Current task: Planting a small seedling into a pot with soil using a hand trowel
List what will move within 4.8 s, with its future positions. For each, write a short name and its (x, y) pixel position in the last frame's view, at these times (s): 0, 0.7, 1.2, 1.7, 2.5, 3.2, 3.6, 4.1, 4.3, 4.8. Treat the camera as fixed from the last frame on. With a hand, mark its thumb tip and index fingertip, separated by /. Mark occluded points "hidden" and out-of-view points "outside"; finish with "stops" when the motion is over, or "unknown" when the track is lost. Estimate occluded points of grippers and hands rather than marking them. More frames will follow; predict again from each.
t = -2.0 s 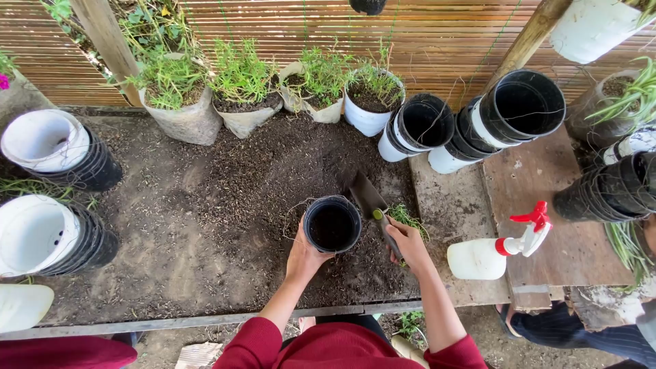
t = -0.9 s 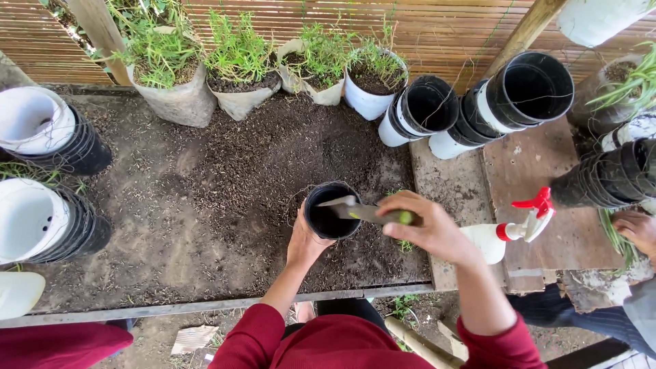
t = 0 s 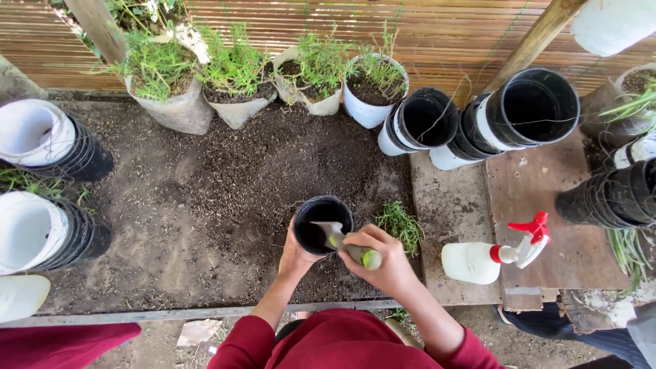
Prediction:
hand trowel with gray and green handle: (339, 241) (389, 195) (374, 194) (388, 197) (352, 242) (384, 204) (375, 191) (388, 196) (373, 194) (402, 211)
left hand: (335, 252)/(312, 214) (333, 250)/(305, 212) (333, 252)/(306, 213) (336, 254)/(305, 212) (334, 248)/(307, 206) (328, 254)/(301, 211) (336, 252)/(301, 207) (336, 251)/(298, 208) (333, 252)/(297, 208) (335, 253)/(305, 211)
right hand: (342, 254)/(342, 244) (410, 206)/(413, 206) (406, 206)/(406, 211) (426, 212)/(427, 217) (355, 260)/(358, 249) (416, 214)/(416, 217) (405, 203)/(409, 204) (411, 211)/(416, 210) (402, 207)/(406, 207) (450, 215)/(453, 221)

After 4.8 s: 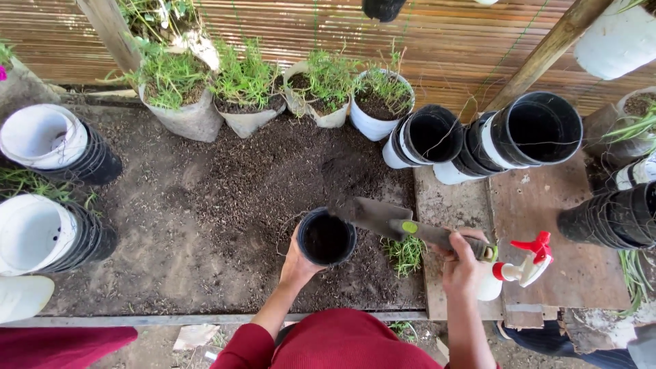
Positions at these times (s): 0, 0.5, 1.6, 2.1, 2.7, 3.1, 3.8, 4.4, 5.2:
small black plastic pot: (326, 237) (325, 238) (324, 236) (324, 238) (325, 238) (325, 236) (325, 238) (342, 217) (274, 247)
hand trowel with gray and green handle: (407, 227) (353, 250) (386, 215) (378, 204) (403, 227) (351, 246) (361, 262) (407, 258) (390, 240)
left hand: (338, 265)/(310, 222) (333, 270)/(310, 228) (337, 263)/(301, 220) (338, 263)/(305, 221) (336, 267)/(309, 224) (339, 265)/(319, 230) (338, 257)/(311, 221) (356, 229)/(337, 201) (302, 268)/(272, 242)
right hand: (454, 233)/(458, 238) (356, 260)/(355, 256) (409, 227)/(414, 227) (406, 216)/(410, 216) (443, 229)/(445, 233) (351, 254)/(354, 252) (381, 308)/(371, 272) (449, 303)/(432, 263) (421, 269)/(412, 243)

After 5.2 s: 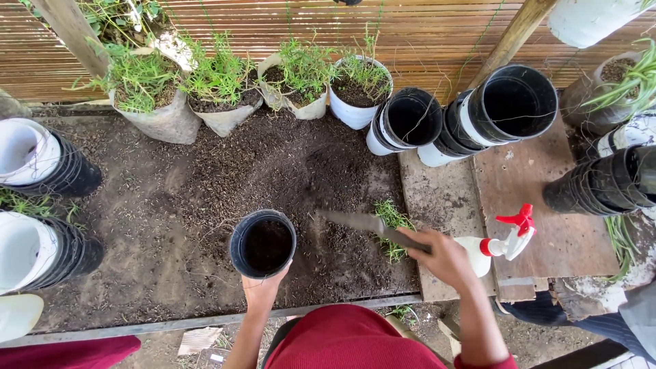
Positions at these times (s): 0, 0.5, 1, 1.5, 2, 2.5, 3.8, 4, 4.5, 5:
small black plastic pot: (262, 244) (259, 249) (285, 244) (313, 225) (317, 219) stops
hand trowel with gray and green handle: (377, 227) (383, 216) (359, 219) (375, 219) (376, 202) (363, 219) (354, 204) (365, 193) (359, 200) (386, 223)
left hand: (292, 262)/(260, 239) (290, 268)/(255, 243) (314, 266)/(280, 242) (328, 250)/(294, 224) (332, 244)/(301, 215) (332, 244)/(304, 216) (333, 245)/(300, 218) (333, 244)/(301, 215) (335, 247)/(299, 215) (329, 245)/(302, 211)
right hand: (409, 253)/(399, 227) (409, 251)/(407, 224) (381, 249)/(377, 229) (393, 232)/(391, 226) (401, 217)/(394, 211) (388, 236)/(381, 224) (356, 237)/(362, 213) (374, 228)/(375, 202) (376, 218)/(370, 204) (418, 242)/(402, 223)

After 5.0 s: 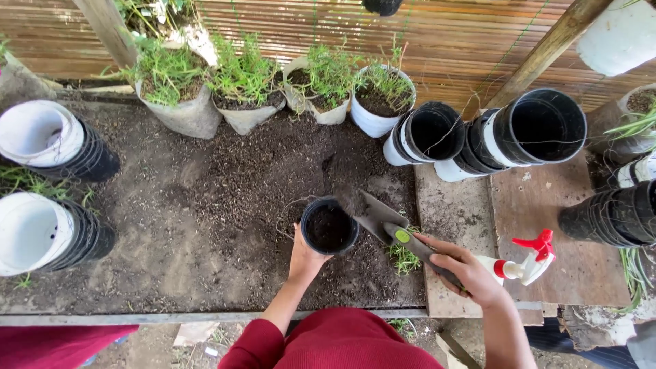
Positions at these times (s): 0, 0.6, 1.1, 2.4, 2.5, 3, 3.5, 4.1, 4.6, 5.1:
hand trowel with gray and green handle: (400, 235) (365, 234) (359, 239) (377, 219) (381, 222) (397, 245) (362, 242) (410, 235) (375, 216) (398, 217)
right hand: (432, 257)/(416, 236) (384, 255)/(367, 241) (384, 261)/(367, 255) (396, 240)/(389, 226) (402, 244)/(392, 230) (433, 269)/(422, 249) (383, 266)/(368, 250) (442, 273)/(433, 243) (396, 236)/(390, 226) (422, 240)/(412, 227)

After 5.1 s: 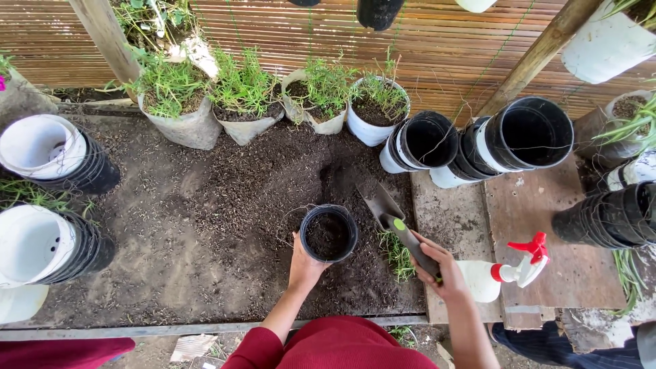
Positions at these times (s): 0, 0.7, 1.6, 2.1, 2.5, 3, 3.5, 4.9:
hand trowel with gray and green handle: (397, 223) (363, 247) (375, 240) (375, 225) (407, 235) (378, 238) (372, 243) (370, 214)
right hand: (421, 246)/(411, 233) (385, 275)/(373, 257) (395, 252)/(387, 245) (397, 241)/(388, 232) (443, 252)/(428, 240) (408, 272)/(393, 251) (398, 274)/(386, 255) (396, 232)/(387, 225)

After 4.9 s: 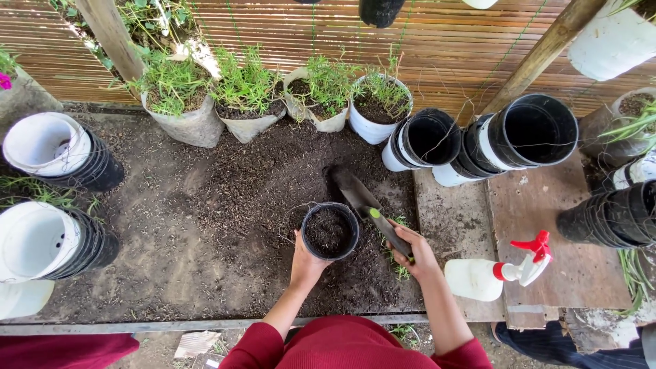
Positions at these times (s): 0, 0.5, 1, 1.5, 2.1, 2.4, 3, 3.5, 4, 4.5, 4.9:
hand trowel with gray and green handle: (371, 211) (407, 230) (391, 243) (369, 254) (369, 221) (365, 214) (400, 246) (388, 254) (361, 230) (392, 245) (396, 248)
right hand: (398, 230)/(389, 222) (440, 250)/(429, 239) (418, 281)/(409, 256) (397, 287)/(384, 267) (393, 238)/(384, 230) (388, 230)/(379, 222) (438, 265)/(425, 251) (417, 287)/(407, 265) (352, 270)/(362, 241) (377, 279)/(398, 256) (380, 283)/(401, 261)

